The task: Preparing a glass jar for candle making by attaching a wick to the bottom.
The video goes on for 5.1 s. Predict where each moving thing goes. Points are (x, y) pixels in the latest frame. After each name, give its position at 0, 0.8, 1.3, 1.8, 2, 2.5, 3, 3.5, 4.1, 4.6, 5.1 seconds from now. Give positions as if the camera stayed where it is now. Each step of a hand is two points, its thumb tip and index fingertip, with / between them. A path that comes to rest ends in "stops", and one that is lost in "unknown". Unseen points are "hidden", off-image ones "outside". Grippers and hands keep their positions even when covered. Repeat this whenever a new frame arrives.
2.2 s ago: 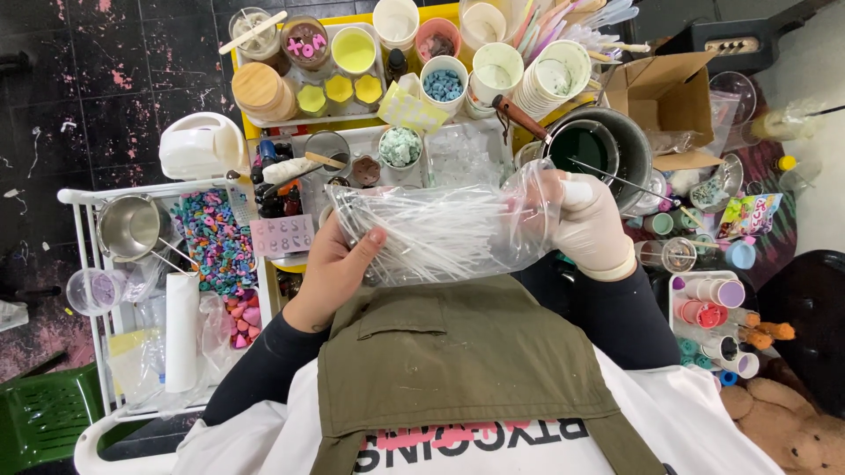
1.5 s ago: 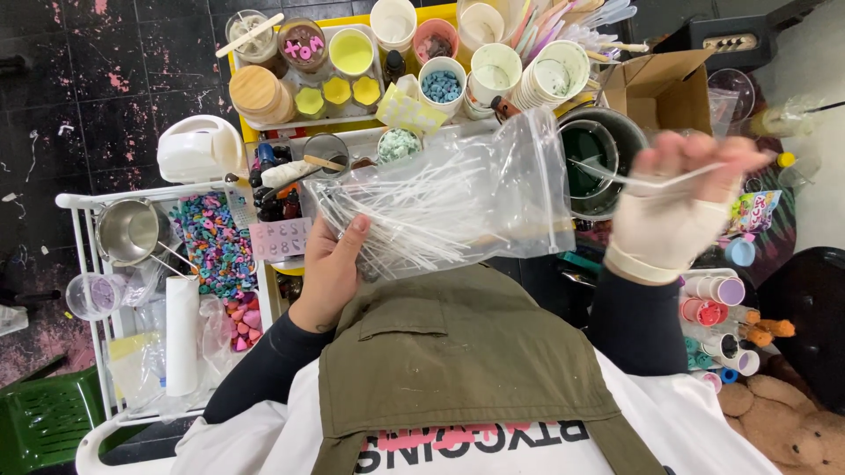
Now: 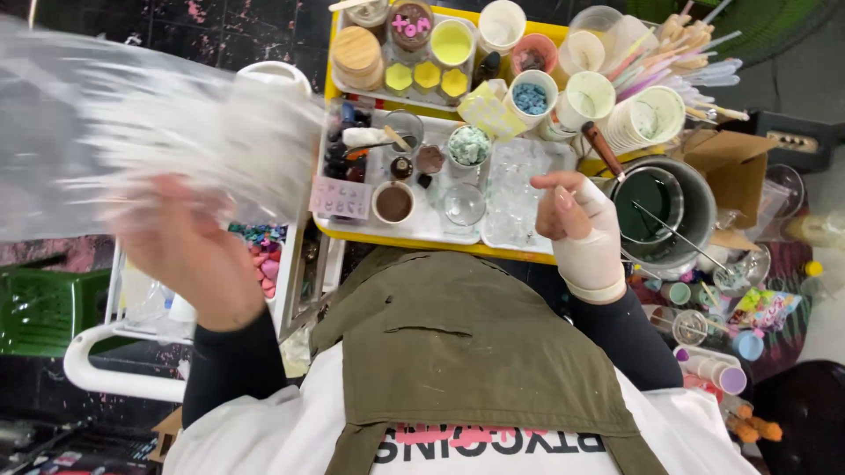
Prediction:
clear plastic bag of white wicks: (158, 139) (171, 224) (212, 210) stops
single white candle wick: (565, 193) (518, 194) (553, 179) (541, 224) (532, 248) (547, 225) (587, 225) (574, 236) (601, 266) (546, 253) (537, 245)
empty clear glass jar: (463, 205) (463, 205) (463, 205) (463, 205) (463, 205) (463, 205) (463, 205) (466, 199) (483, 217) (504, 228) (499, 226)
left hand: (171, 181)/(147, 185) (200, 214)/(212, 212) (463, 197)/(467, 169) (503, 220)/(496, 216) (504, 234)/(497, 228) (500, 243)/(501, 231) (502, 242)/(498, 191) (473, 222)/(466, 166) (501, 231)/(487, 180) (520, 237)/(516, 187) (512, 231)/(507, 186)
right hand: (563, 195)/(539, 187) (511, 201)/(492, 197) (590, 167)/(559, 179) (648, 214)/(609, 220) (696, 240)/(650, 230) (531, 234)/(543, 224) (563, 231)/(567, 222) (552, 237)/(557, 230) (578, 260)/(592, 256) (548, 255)/(549, 256) (547, 266)/(545, 258)

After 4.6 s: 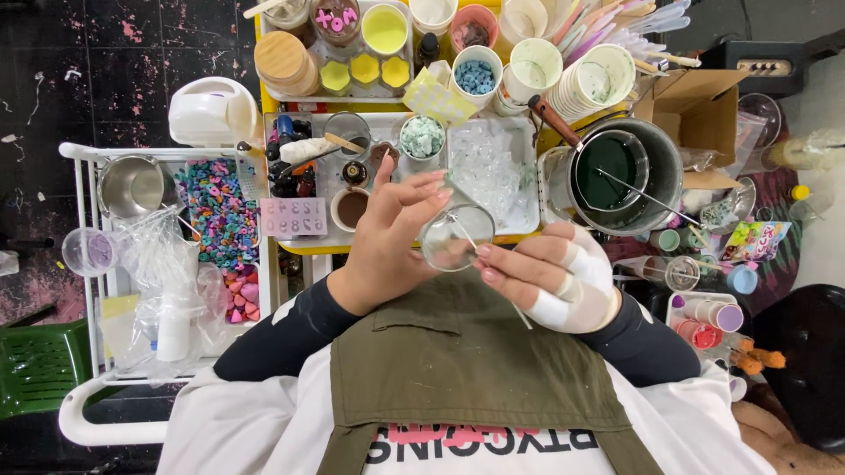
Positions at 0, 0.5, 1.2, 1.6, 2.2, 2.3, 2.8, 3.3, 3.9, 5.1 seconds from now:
single white candle wick: (487, 265) (479, 255) (467, 270) (467, 274) (468, 274) (468, 274) (465, 274) (465, 275) (468, 283) (443, 267)
empty clear glass jar: (454, 234) (450, 231) (448, 239) (450, 244) (451, 245) (451, 246) (452, 247) (453, 246) (453, 251) (422, 232)
left hand: (467, 245)/(446, 198) (460, 238)/(439, 197) (462, 255)/(438, 207) (462, 259)/(445, 212) (462, 258)/(448, 213) (463, 258)/(448, 213) (461, 256)/(448, 217) (463, 260)/(450, 214) (468, 280)/(465, 225) (416, 256)/(424, 199)
right hand: (491, 265)/(488, 269) (494, 275)/(487, 270) (483, 266)/(457, 256) (481, 267)/(454, 259) (482, 266)/(456, 258) (482, 265)/(456, 257) (477, 272)/(453, 262) (462, 299)/(461, 263) (454, 271)/(445, 220) (449, 258)/(454, 210)

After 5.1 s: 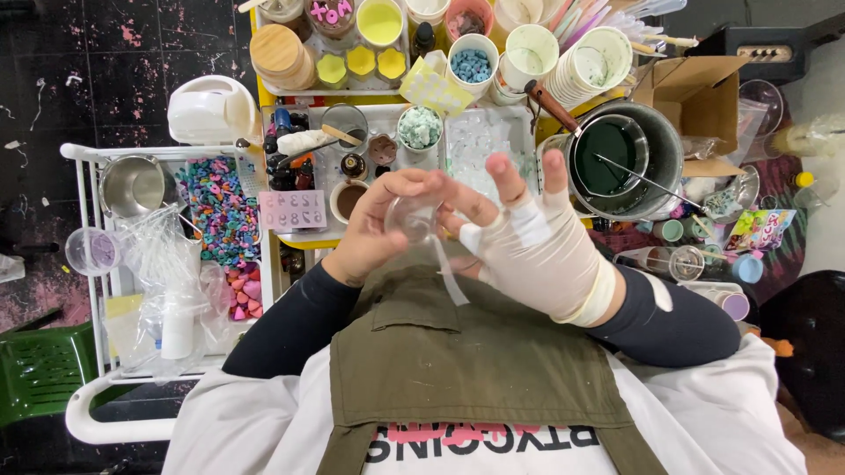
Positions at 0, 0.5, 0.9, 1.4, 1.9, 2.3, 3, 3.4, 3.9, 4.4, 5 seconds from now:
single white candle wick: (442, 261) (403, 257) (412, 257) (411, 247) (411, 238) (416, 232) (434, 215) (434, 218) (446, 213) (459, 191) (453, 199)
empty clear glass jar: (421, 227) (420, 244) (411, 232) (413, 232) (419, 234) (422, 232) (421, 223) (423, 224) (428, 222) (438, 205) (434, 207)
left hand: (414, 251)/(421, 193) (378, 180)/(415, 192) (377, 172)/(416, 187) (381, 176)/(422, 187) (394, 173)/(432, 199) (397, 169)/(437, 197) (390, 178)/(429, 191) (393, 177)/(443, 196) (397, 177)/(439, 201) (396, 174)/(422, 184) (387, 183)/(414, 187)
right hand: (448, 252)/(451, 203) (443, 242)/(398, 191) (435, 257)/(425, 199) (432, 254)/(433, 217) (432, 253)/(418, 209) (439, 260)/(441, 227) (433, 270)/(437, 212) (440, 276)/(411, 205) (439, 287)/(408, 205) (447, 275)/(429, 200) (455, 273)/(436, 206)

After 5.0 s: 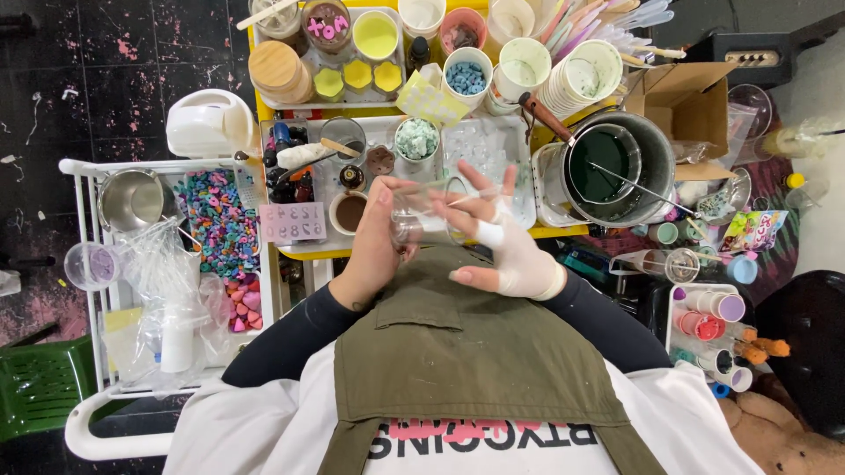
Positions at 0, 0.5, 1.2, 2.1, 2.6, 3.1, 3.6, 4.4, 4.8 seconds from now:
single white candle wick: (449, 205) (423, 215) (485, 213) (403, 194) (501, 169) stops
empty clear glass jar: (430, 212) (419, 224) (484, 233) (418, 203) (516, 178) stops
long metal stirring spoon: (642, 189) (642, 189) (642, 189) (642, 189) (642, 189) (642, 189) (724, 158) (734, 149) (737, 143)
left hand: (385, 189)/(411, 192) (370, 189)/(404, 192) (400, 217)/(410, 199) (356, 234)/(357, 223) (426, 223)/(431, 218) (493, 179)/(493, 167) (528, 99)/(514, 93) (532, 132)/(515, 110) (489, 181)/(484, 167)
right hand: (452, 277)/(433, 211) (510, 263)/(538, 177) (472, 266)/(485, 197) (429, 235)/(401, 176) (684, 265)/(642, 281) (733, 203)/(709, 194) (718, 161)/(686, 173) (737, 130)/(708, 152) (757, 117)/(725, 141)

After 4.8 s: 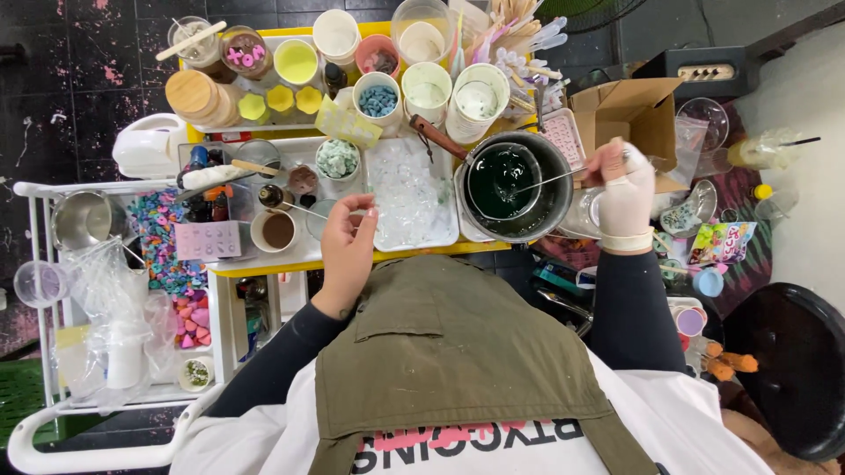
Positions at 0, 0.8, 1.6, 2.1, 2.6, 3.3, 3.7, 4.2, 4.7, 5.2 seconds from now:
long metal stirring spoon: (554, 178) (550, 182) (551, 169) (568, 167) (566, 172) (563, 174) (562, 175) (553, 174) (565, 164) (550, 180)
left hand: (375, 214)/(372, 200) (376, 218)/(380, 211) (378, 222)/(383, 215) stops
right hand: (616, 145)/(596, 167) (609, 149)/(590, 172) (601, 154)/(585, 172) (666, 161)/(635, 169) (660, 165)/(632, 174) (660, 163)/(630, 180) (663, 168)/(634, 185) (605, 162)/(590, 176) (622, 148)/(605, 165) (606, 157)/(592, 175)

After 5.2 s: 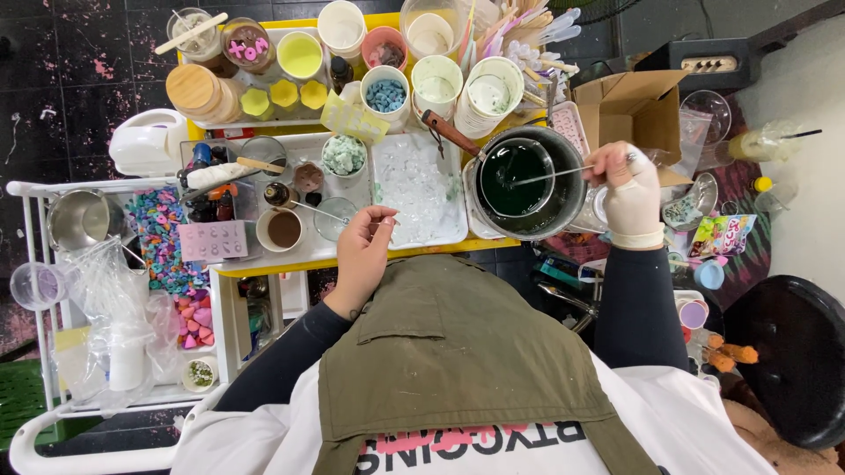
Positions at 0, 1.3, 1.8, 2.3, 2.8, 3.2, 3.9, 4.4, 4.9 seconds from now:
long metal stirring spoon: (560, 174) (557, 177) (573, 162) (554, 173) (578, 167) (557, 186) (570, 225) (563, 187) (564, 183)
left hand: (389, 220)/(394, 213) (393, 221)/(398, 214) (394, 221)/(399, 215) (397, 222)/(402, 216) (396, 221)/(401, 215) (400, 221)/(405, 215) (383, 219)/(387, 212) (370, 226)/(377, 214) (397, 237)/(378, 207)
right hand: (620, 152)/(603, 170) (612, 153)/(596, 174) (631, 136)/(612, 157) (608, 155)/(595, 171) (651, 167)/(628, 174) (572, 190)/(567, 193) (600, 182)/(599, 195) (588, 187)/(589, 198) (581, 183)/(579, 195)

